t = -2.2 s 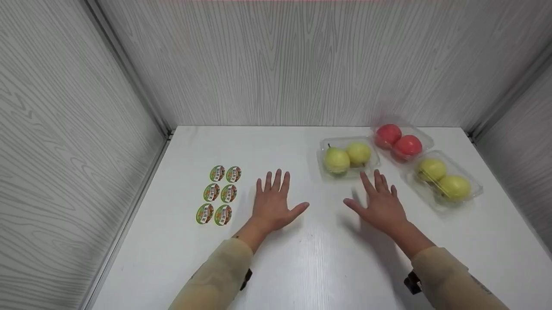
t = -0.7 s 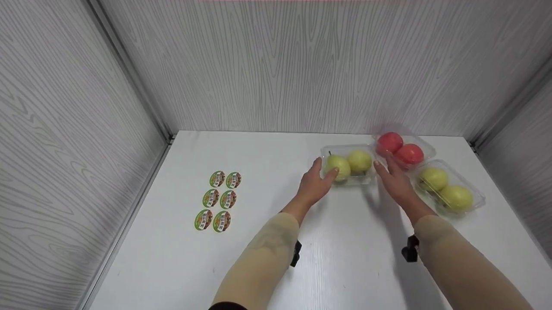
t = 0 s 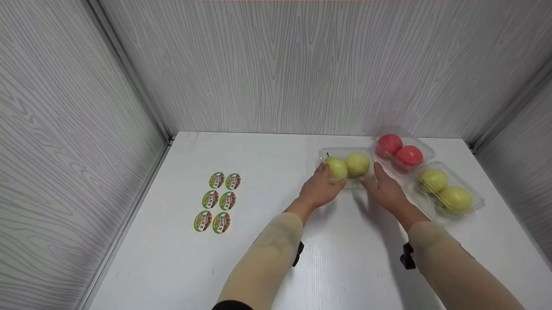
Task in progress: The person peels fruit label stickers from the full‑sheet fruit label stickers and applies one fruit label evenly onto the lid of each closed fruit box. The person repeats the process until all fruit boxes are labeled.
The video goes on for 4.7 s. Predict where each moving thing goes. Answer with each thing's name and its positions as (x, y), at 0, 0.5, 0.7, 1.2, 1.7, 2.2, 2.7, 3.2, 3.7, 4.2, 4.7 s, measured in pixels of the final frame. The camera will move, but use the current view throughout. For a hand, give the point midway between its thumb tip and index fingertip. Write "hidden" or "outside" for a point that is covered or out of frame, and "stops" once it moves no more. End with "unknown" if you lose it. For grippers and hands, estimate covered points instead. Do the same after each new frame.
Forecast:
clear plastic box of two yellow pears: (346, 167) (336, 172) (332, 174) (325, 178) (322, 182) (317, 187) (314, 192) stops
left hand: (331, 167) (317, 174) (313, 176) (306, 182) unknown
right hand: (366, 166) (353, 175) (350, 178) (345, 182) (340, 186) unknown

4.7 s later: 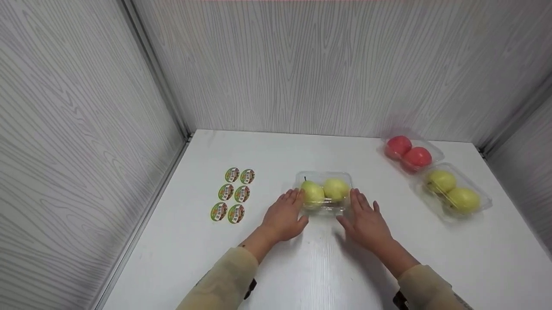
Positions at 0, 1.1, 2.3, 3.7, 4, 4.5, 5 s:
sheet of fruit label stickers: (234, 194) (234, 194) (232, 194) (240, 194) (243, 197) (245, 202) (246, 205)
oval fruit label sticker: (248, 177) (248, 177) (245, 176) (246, 176) (242, 177) (234, 185) (230, 190)
left hand: (301, 198) (247, 177) (228, 178) (239, 186) (237, 191) (235, 200) (236, 205)
right hand: (342, 200) (312, 191) (232, 227) (251, 228) (262, 222) (270, 213) (264, 213)

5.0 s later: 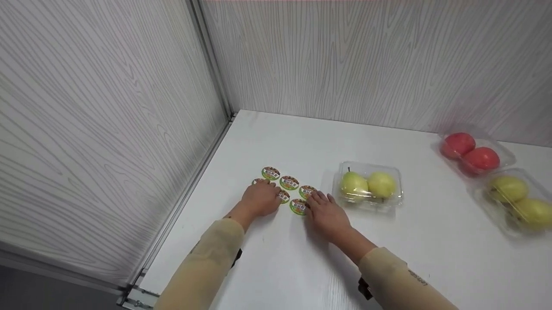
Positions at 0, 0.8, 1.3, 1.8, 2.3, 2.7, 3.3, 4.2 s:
left hand: (275, 189) (275, 197) (274, 186) (252, 163) (258, 166) (259, 167) (260, 168) (256, 160)

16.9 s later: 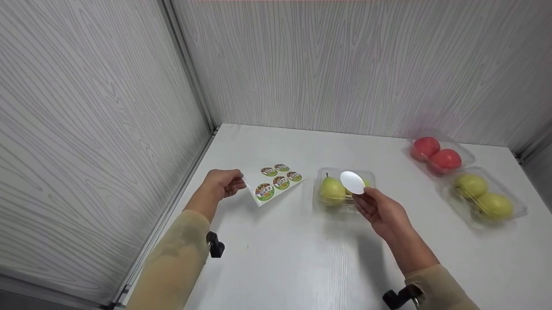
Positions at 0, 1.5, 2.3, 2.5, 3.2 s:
left hand: (239, 173) (238, 189) (238, 188) (237, 189) (244, 164)

